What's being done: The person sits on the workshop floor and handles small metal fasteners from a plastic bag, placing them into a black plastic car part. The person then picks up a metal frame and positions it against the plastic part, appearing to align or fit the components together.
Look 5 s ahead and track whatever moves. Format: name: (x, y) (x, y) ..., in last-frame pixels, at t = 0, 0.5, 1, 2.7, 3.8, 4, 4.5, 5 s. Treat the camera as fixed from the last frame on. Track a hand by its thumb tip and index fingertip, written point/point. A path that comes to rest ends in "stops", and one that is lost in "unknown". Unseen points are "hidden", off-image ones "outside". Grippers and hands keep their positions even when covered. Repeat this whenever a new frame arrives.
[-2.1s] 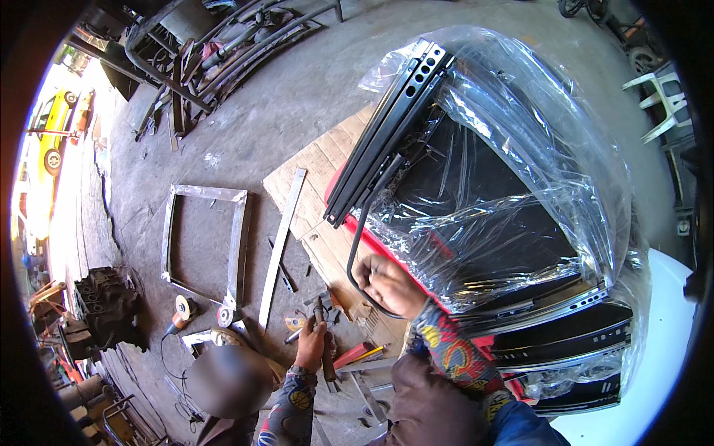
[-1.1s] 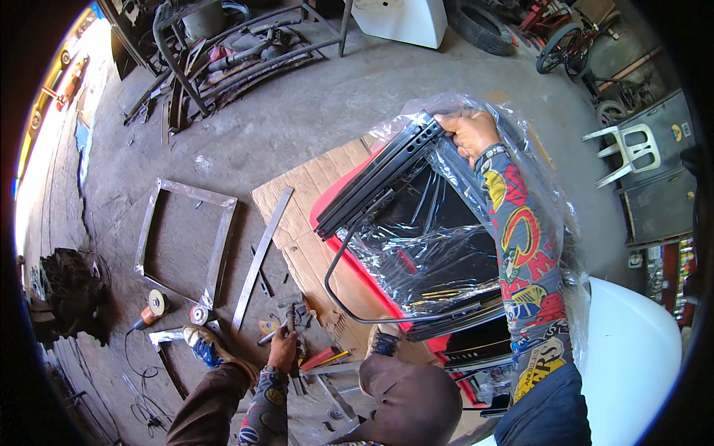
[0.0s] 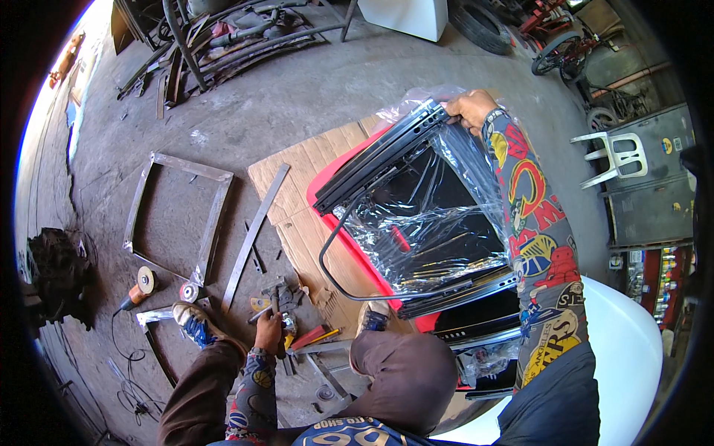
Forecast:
metal hammer: (278, 318) (278, 317) (280, 314) (296, 328) (299, 310) stops
small brass-colored bolt: hidden hidden hidden hidden (390, 162) (421, 133) (437, 105) hidden
left hand: (279, 312)/(281, 313) (281, 313)/(282, 313) (282, 314)/(282, 314) (275, 393)/(265, 382) (398, 153)/(394, 155) (437, 118)/(426, 123) (447, 93)/(446, 91) (432, 101)/(433, 99)
right hand: (440, 103)/(447, 113) (442, 106)/(445, 112) (439, 107)/(437, 112) (413, 432)/(404, 427) (390, 174)/(391, 131) (431, 136)/(423, 108) (455, 123)/(445, 119) (423, 125)/(419, 122)

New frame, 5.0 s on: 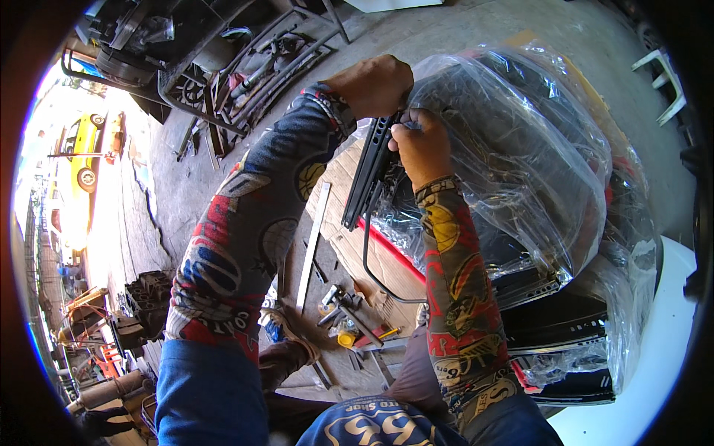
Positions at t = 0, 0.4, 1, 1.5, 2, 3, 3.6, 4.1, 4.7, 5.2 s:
left hand: (393, 96)/(395, 93) (395, 99)/(397, 93) (395, 108)/(390, 101) (380, 102)/(375, 97) (381, 128)/(368, 129) (390, 123)/(379, 121) (389, 128)/(385, 123) (388, 127)/(380, 125) (386, 123)/(377, 124) (385, 128)/(386, 115)
right hand: (394, 127)/(396, 122) (396, 133)/(390, 129) (402, 123)/(392, 130) (393, 124)/(389, 130) (396, 125)/(387, 128) (400, 108)/(399, 105) (397, 106)/(400, 104) (410, 113)/(401, 103) (394, 104)/(397, 117) (394, 118)/(392, 110)

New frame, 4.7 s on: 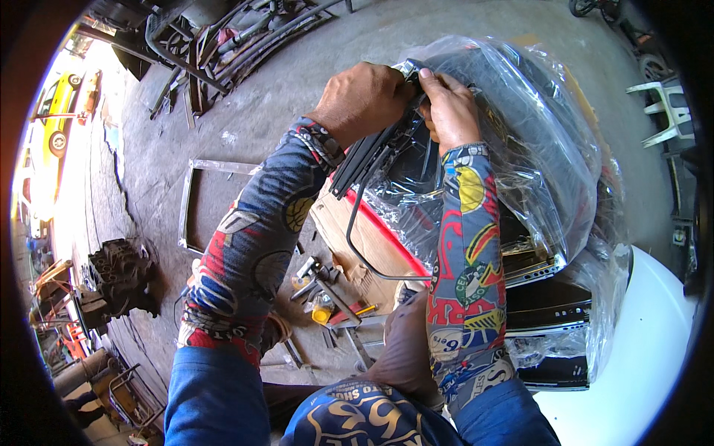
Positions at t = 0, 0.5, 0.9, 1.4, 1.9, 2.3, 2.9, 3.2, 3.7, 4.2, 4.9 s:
metal hammer: (328, 290) (328, 290) (328, 290) (323, 281) (308, 284) (276, 146) (410, 33) (430, 45) (425, 18) (286, 140) (317, 300)
small brass-colored bolt: hidden hidden (411, 83) (413, 90) (414, 88) hidden hidden hidden hidden hidden (381, 138)
left hand: (410, 87)/(396, 87) (410, 91)/(409, 80) (321, 248)/(313, 261) (334, 279)/(335, 281) (313, 281)/(314, 284) (284, 179)/(282, 162) (382, 47)/(410, 31) (385, 53)/(406, 45) (378, 44)/(399, 31) (284, 157)/(282, 150) (317, 291)/(315, 291)
right hand: (421, 70)/(417, 84) (419, 83)/(416, 76) (407, 85)/(414, 78) (415, 94)/(421, 93) (416, 98)/(441, 84) (415, 81)/(392, 95) (410, 82)/(394, 78) (406, 87)/(392, 82) (405, 85)/(388, 80) (408, 81)/(395, 79) (382, 125)/(371, 118)

